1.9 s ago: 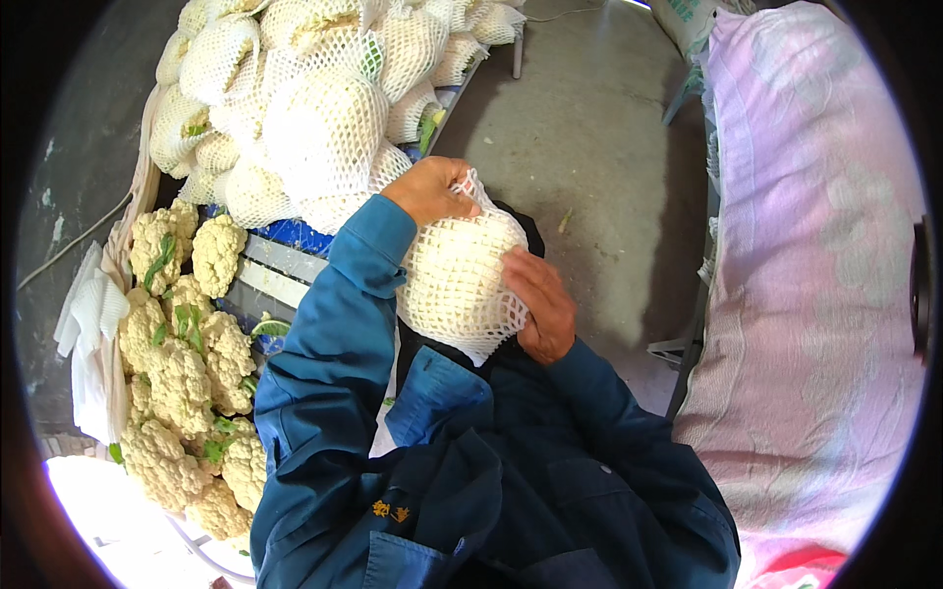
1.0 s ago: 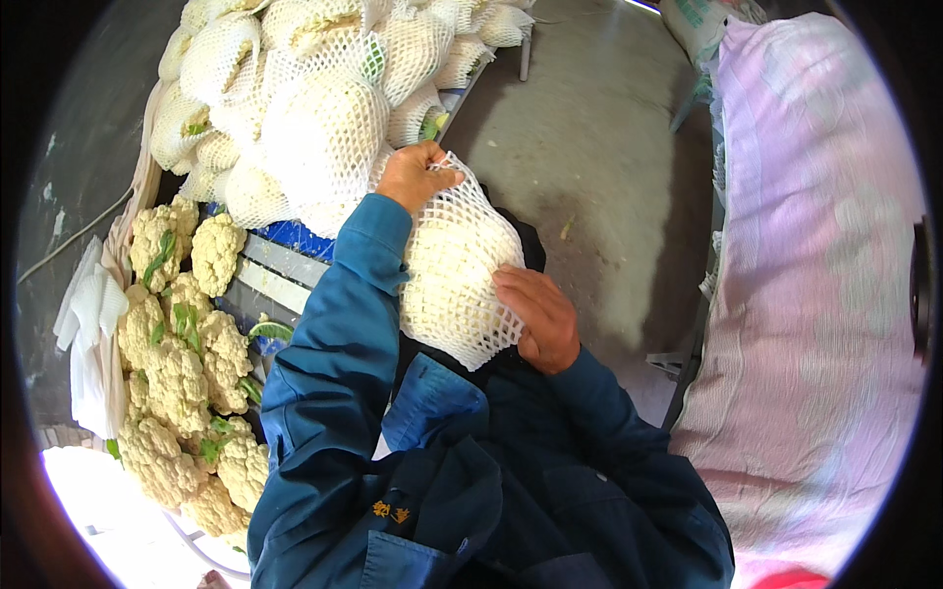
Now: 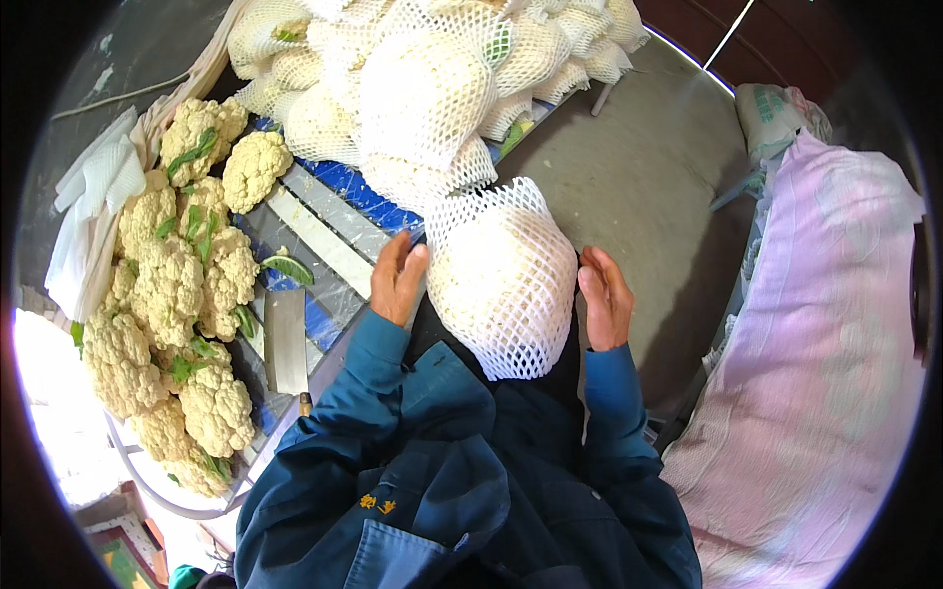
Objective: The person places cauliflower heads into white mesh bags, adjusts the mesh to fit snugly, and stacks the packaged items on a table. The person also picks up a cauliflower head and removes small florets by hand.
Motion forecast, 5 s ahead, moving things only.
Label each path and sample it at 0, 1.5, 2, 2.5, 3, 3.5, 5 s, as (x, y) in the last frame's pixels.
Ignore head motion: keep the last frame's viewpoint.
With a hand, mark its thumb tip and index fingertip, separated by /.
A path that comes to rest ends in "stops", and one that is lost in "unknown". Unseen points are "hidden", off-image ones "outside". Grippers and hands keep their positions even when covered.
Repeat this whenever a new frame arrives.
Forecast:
cauliflower in white foam mesh: (501, 277) (475, 282) (487, 274) (494, 281) (455, 278) (383, 238) outside
left hand: (419, 248)/(409, 234) (429, 272)/(415, 245) (439, 319)/(443, 253) (457, 345)/(440, 259) (410, 337)/(405, 260) (341, 309)/(356, 246) outside
right hand: (583, 270)/(588, 251) (563, 277)/(530, 252) (584, 272)/(525, 233) (582, 276)/(542, 241) (564, 257)/(512, 231) (493, 200)/(460, 176) (570, 274)/(562, 272)

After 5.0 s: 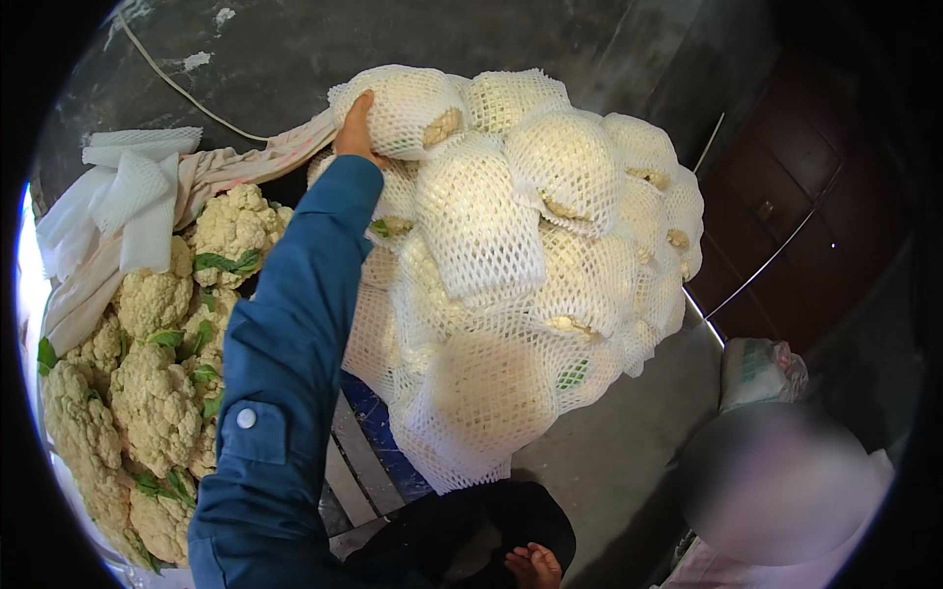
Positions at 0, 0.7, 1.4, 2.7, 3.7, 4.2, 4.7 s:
cauliflower in white foam mesh: (401, 112) (394, 122) (391, 136) stops
left hand: (369, 90)/(376, 99) (367, 112)/(328, 119) (340, 217)/(328, 205) (404, 540)/(411, 531) outside/(442, 588) (429, 555)/(428, 543) (421, 533)/(422, 532)
right hand: (536, 548)/(527, 538) (532, 553)/(529, 545) (519, 558)/(520, 548) (492, 577)/(484, 565) (453, 583)/(451, 568) (423, 570)/(424, 563) (419, 559)/(418, 556)

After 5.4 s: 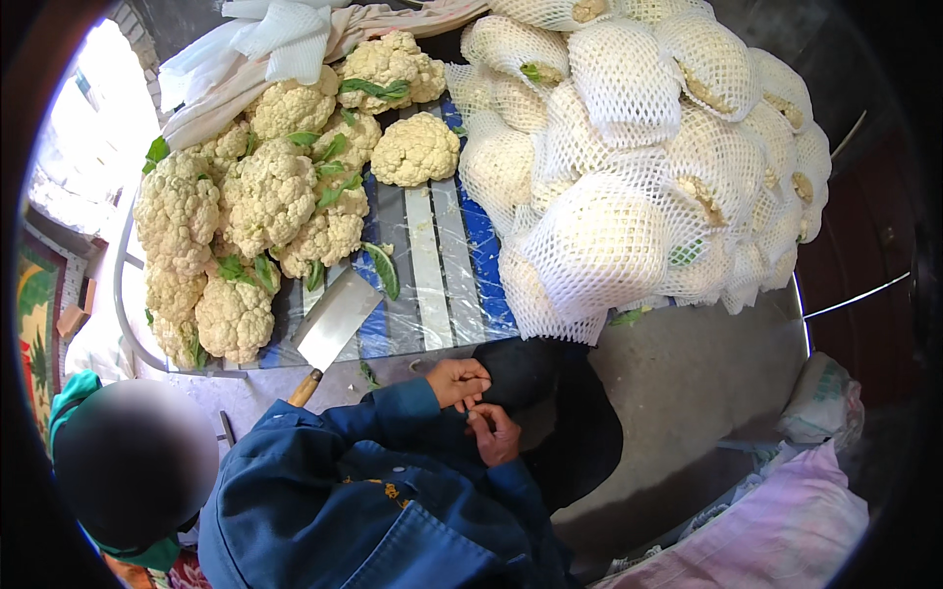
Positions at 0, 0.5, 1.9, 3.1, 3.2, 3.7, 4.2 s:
left hand: (486, 383)/(489, 382) (405, 202)/(412, 208) (399, 143)/(406, 151) (402, 147)/(406, 151) (402, 145)/(406, 146) (409, 149)/(411, 150) (411, 157)/(411, 155)
right hand: (471, 413)/(472, 409) (472, 414)/(475, 405) (474, 416)/(476, 409) (464, 411)/(467, 404) (465, 411)/(467, 404) (473, 415)/(476, 409) (476, 402)/(482, 392)

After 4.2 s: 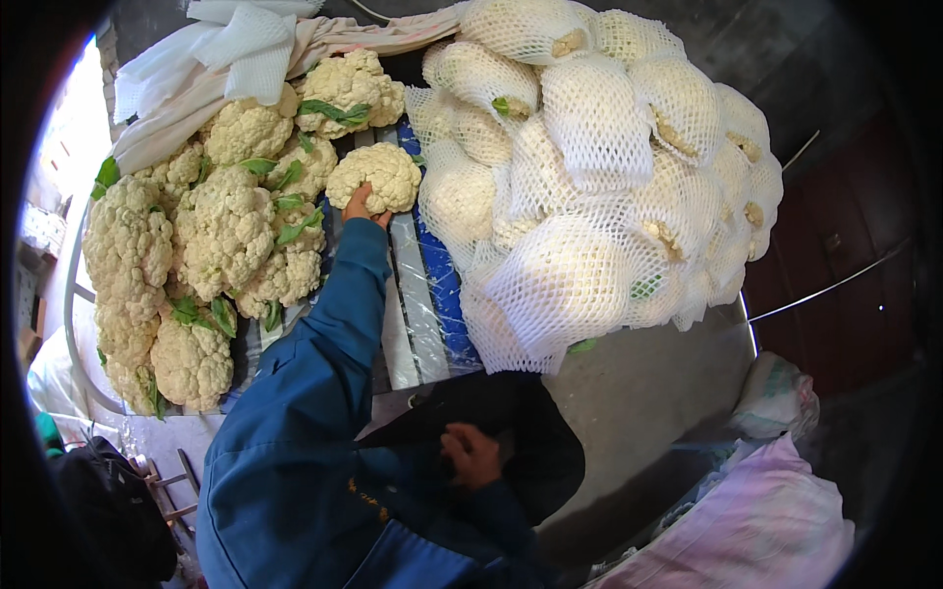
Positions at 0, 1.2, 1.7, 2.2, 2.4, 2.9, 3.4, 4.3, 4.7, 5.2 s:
bare cauliflower head: (374, 178) (412, 337) (479, 432) (490, 443) (506, 442) (536, 465) (541, 473) (529, 461) (532, 454) (532, 453)
left hand: (365, 184)/(364, 181) (360, 373)/(376, 316) (410, 421)/(441, 377) (439, 426)/(466, 398) (456, 429)/(483, 397) (494, 486)/(515, 421) (493, 500)/(511, 429) (490, 490)/(510, 437) (510, 485)/(517, 433) (503, 471)/(504, 438)
right hand: (444, 436)/(448, 424) (497, 365)/(512, 326) (527, 438)/(535, 414) (546, 449)/(529, 420) (553, 449)/(530, 415) (526, 474)/(561, 463) (527, 488)/(574, 477) (537, 448)/(529, 418) (528, 449)/(531, 423) (552, 464)/(539, 426)

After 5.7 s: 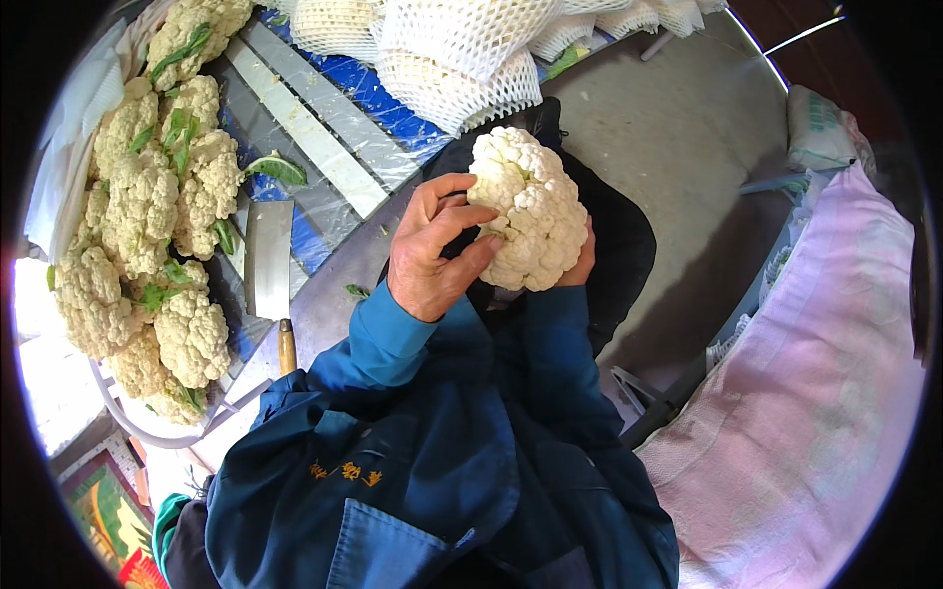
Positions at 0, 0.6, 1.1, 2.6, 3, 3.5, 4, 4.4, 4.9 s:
bare cauliflower head: (526, 209) (512, 205) (507, 204) (503, 205) (505, 205) (501, 207) (489, 210) (448, 217) (450, 218)
small cauliflower floret piece: hidden hidden hidden (417, 207) (406, 232) hidden hidden hidden hidden
left hand: (492, 242)/(492, 214) (455, 224)/(463, 201) (446, 208)/(453, 192) (413, 205)/(417, 194) (401, 235)/(407, 232) (384, 229)/(385, 214) (444, 239)/(406, 168) (406, 226)/(374, 173) (405, 219)/(377, 170)
right hand: (596, 218)/(553, 180) (590, 202)/(546, 177) (587, 200)/(552, 178) (585, 202)/(551, 183) (587, 204)/(550, 184) (582, 206)/(548, 185) (572, 218)/(563, 194) (520, 248)/(522, 210) (535, 228)/(532, 211)

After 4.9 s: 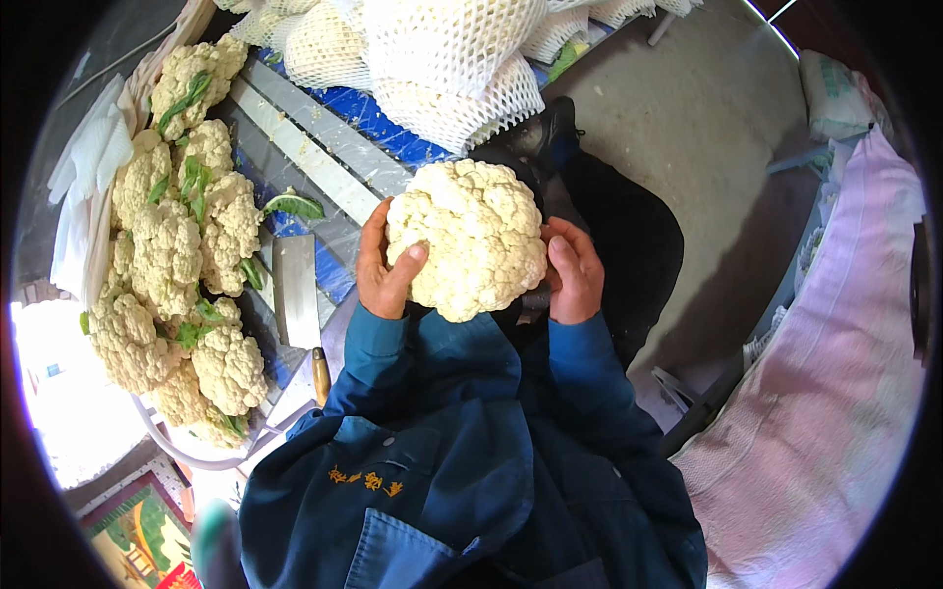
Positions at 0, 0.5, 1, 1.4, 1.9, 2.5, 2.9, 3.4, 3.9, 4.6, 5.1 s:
bare cauliflower head: (466, 239) (463, 239) (463, 240) (462, 239) (464, 242) (471, 250) (468, 254) (469, 276) (466, 282) (463, 285) (453, 293)
left hand: (419, 246)/(389, 198) (409, 244)/(390, 198) (410, 250)/(388, 200) (408, 253)/(390, 201) (409, 255)/(392, 202) (421, 273)/(397, 205) (420, 278)/(396, 204) (462, 313)/(452, 197) (464, 305)/(458, 203) (462, 307)/(442, 217) (454, 309)/(427, 231)
right hand: (553, 240)/(550, 221) (550, 234)/(553, 215) (514, 213)/(537, 183) (515, 217)/(530, 184) (537, 205)/(542, 185) (534, 197)/(511, 190) (524, 216)/(506, 195) (507, 253)/(491, 215) (497, 262)/(486, 221) (493, 297)/(501, 226) (481, 308)/(492, 231)

